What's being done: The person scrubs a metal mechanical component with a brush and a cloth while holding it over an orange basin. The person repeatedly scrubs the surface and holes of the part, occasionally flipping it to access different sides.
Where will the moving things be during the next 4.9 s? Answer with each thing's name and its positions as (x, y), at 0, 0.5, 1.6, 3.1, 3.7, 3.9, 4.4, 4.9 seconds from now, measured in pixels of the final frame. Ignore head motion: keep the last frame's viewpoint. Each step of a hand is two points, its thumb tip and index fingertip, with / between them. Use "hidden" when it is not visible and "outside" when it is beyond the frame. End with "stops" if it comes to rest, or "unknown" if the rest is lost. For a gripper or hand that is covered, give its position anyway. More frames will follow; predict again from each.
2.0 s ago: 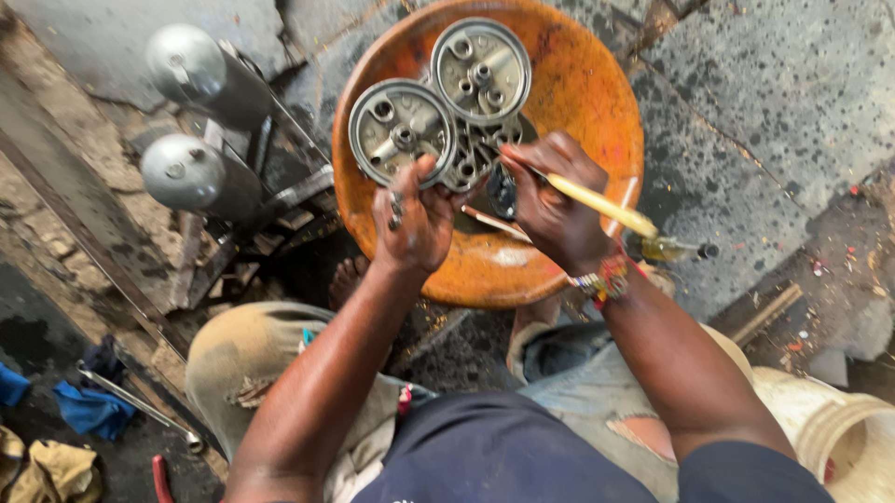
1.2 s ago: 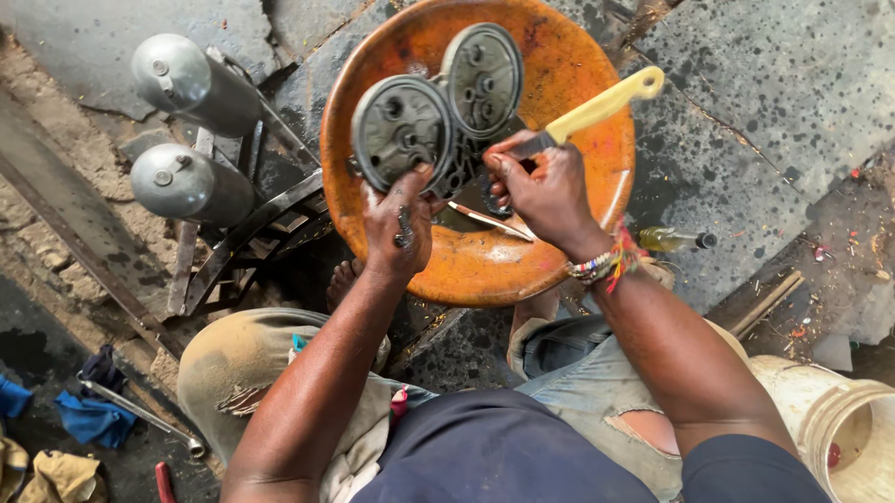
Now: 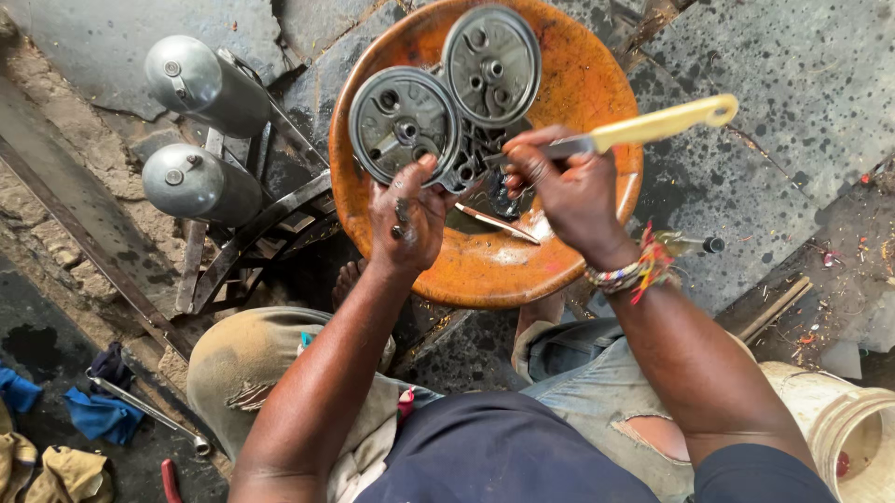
left hand: (422, 166)/(423, 138) (438, 176)/(431, 155) (440, 168)/(433, 150) (432, 162)/(437, 162) (425, 167)/(432, 146) (425, 163)/(435, 147) (438, 170)/(437, 161) (417, 167)/(431, 150)
right hand: (518, 152)/(514, 147) (487, 162)/(484, 162) (479, 215)/(470, 195) (467, 217)/(458, 200) (492, 181)/(487, 177) (475, 203)/(470, 191) (481, 228)/(468, 209) (494, 211)/(490, 201)

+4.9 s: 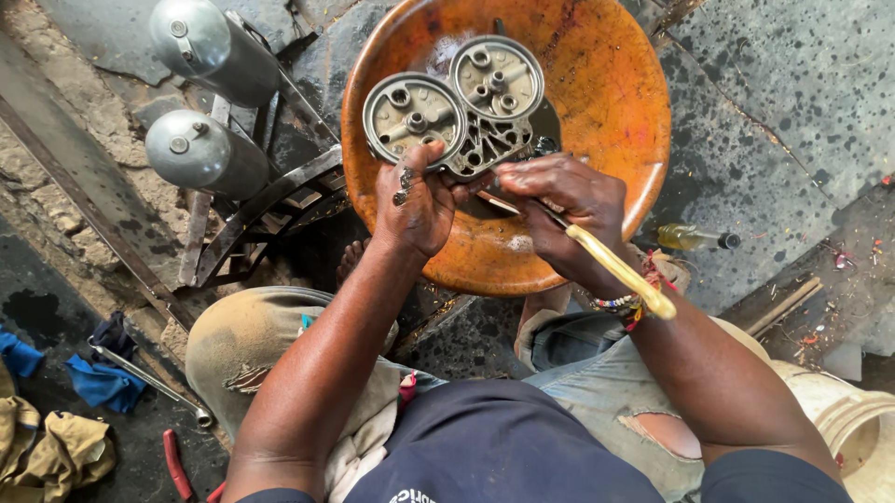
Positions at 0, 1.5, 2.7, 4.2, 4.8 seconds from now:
left hand: (434, 145)/(448, 128) (454, 150)/(466, 143) (458, 155)/(463, 131) (459, 167)/(469, 144) (459, 166)/(475, 143)
right hand: (513, 197)/(511, 186) (512, 202)/(502, 186) (562, 128)/(556, 131) (509, 188)/(504, 159) (516, 163)/(518, 156)

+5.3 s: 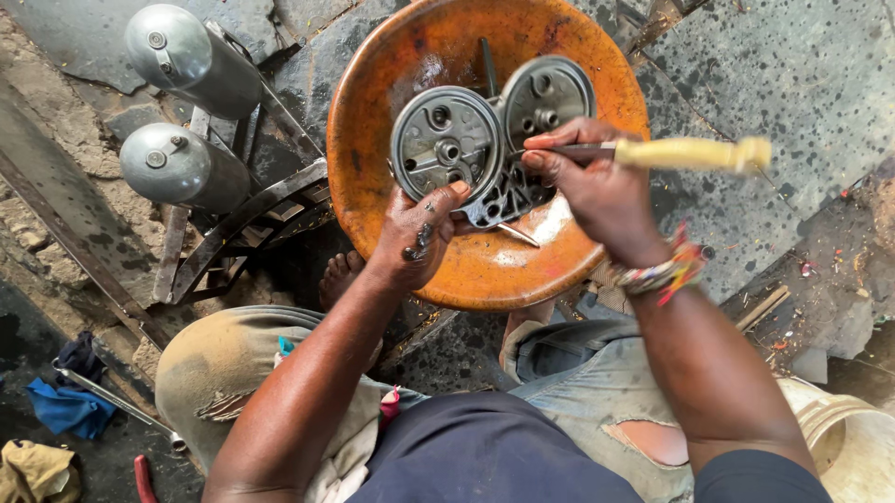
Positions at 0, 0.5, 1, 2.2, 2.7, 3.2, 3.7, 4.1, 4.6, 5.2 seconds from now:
left hand: (455, 191)/(461, 165) (463, 184)/(453, 162) (438, 169)/(443, 145) (432, 171)/(427, 147) (452, 185)/(441, 157) (459, 192)/(453, 175) (442, 188)/(438, 175) (439, 173)/(439, 174) (422, 159)/(418, 146) (448, 124)/(473, 102)
right hand: (530, 158)/(534, 148) (524, 159)/(524, 149) (531, 162)/(532, 150) (521, 174)/(514, 160) (526, 152)/(521, 141) (526, 154)/(522, 146) (534, 152)/(530, 144) (523, 152)/(519, 145) (514, 171)/(509, 163) (546, 163)/(543, 155)

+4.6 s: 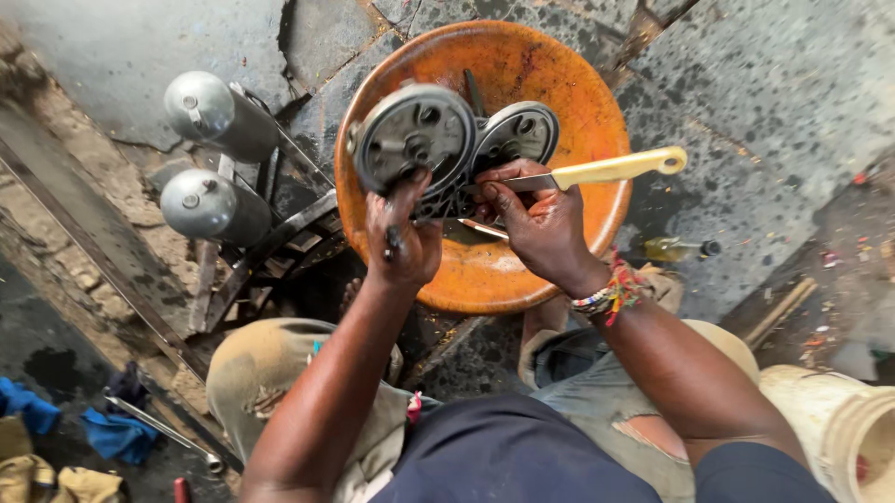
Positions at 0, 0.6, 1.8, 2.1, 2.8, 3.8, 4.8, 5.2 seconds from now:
left hand: (411, 185)/(407, 174) (428, 152)/(450, 131) (379, 142)/(409, 104) (368, 145)/(384, 117) (377, 153)/(393, 123) (402, 145)/(407, 133) (406, 147)/(416, 134) (413, 147)/(420, 136)
right hand: (490, 188)/(485, 182) (519, 180)/(516, 173) (580, 132)/(573, 153) (560, 166)/(569, 179) (517, 117)/(505, 127) (426, 181)/(424, 175) (443, 164)/(432, 169) (439, 168)/(430, 169)

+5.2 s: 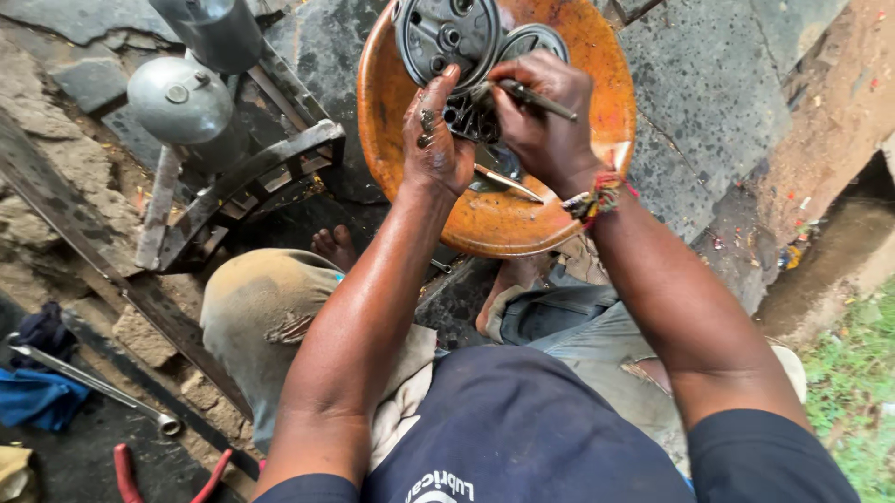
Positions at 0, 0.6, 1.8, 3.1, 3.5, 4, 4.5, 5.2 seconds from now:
dark-handled paintbrush: (524, 95) (509, 129) (521, 110) (531, 131) (552, 113) (537, 145) (515, 125) (549, 103)
left hand: (447, 77)/(453, 69) (435, 79)/(446, 74) (432, 82)/(442, 71) (439, 71)/(449, 84) (449, 73)/(457, 90) (455, 83)/(464, 87) (414, 70)/(420, 69) (415, 81)/(420, 60)
right hand: (491, 98)/(485, 96) (495, 125)/(490, 122) (511, 103)/(504, 97) (454, 125)/(455, 114) (478, 110)/(482, 106) (475, 160)/(454, 133) (493, 139)/(491, 137) (492, 103)/(494, 96)

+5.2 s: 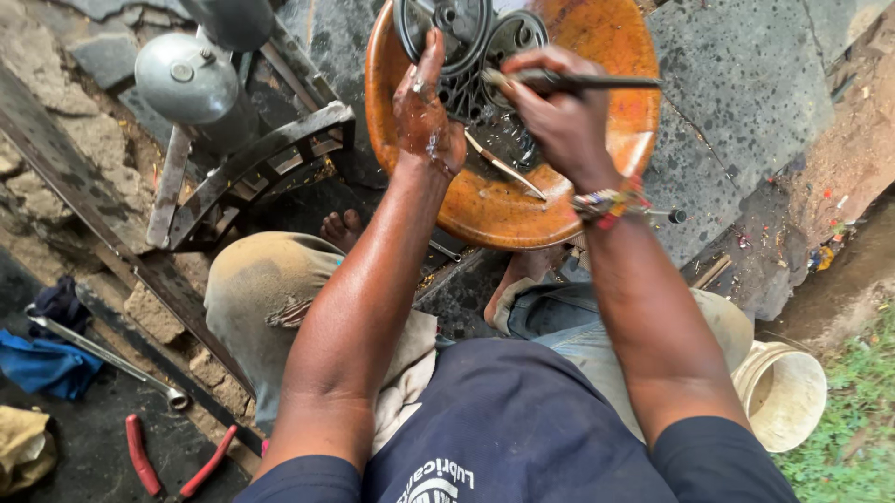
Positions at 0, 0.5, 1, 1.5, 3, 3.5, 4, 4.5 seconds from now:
dark-handled paintbrush: (571, 81) (506, 85) (487, 149) (518, 130) (499, 111) (593, 106) (589, 111) (494, 136)
left hand: (430, 55)/(436, 33) (438, 47)/(454, 32) (446, 53)/(462, 58) (430, 46)/(444, 28) (443, 48)/(468, 54) (430, 52)/(449, 35) (431, 54)/(449, 36) (434, 57)/(453, 42)
right hand: (509, 80)/(512, 73) (493, 79)/(483, 71) (471, 122)/(461, 103) (491, 141)/(491, 136) (470, 92)/(460, 96) (543, 93)/(546, 88) (546, 114)/(542, 105) (479, 104)/(465, 101)

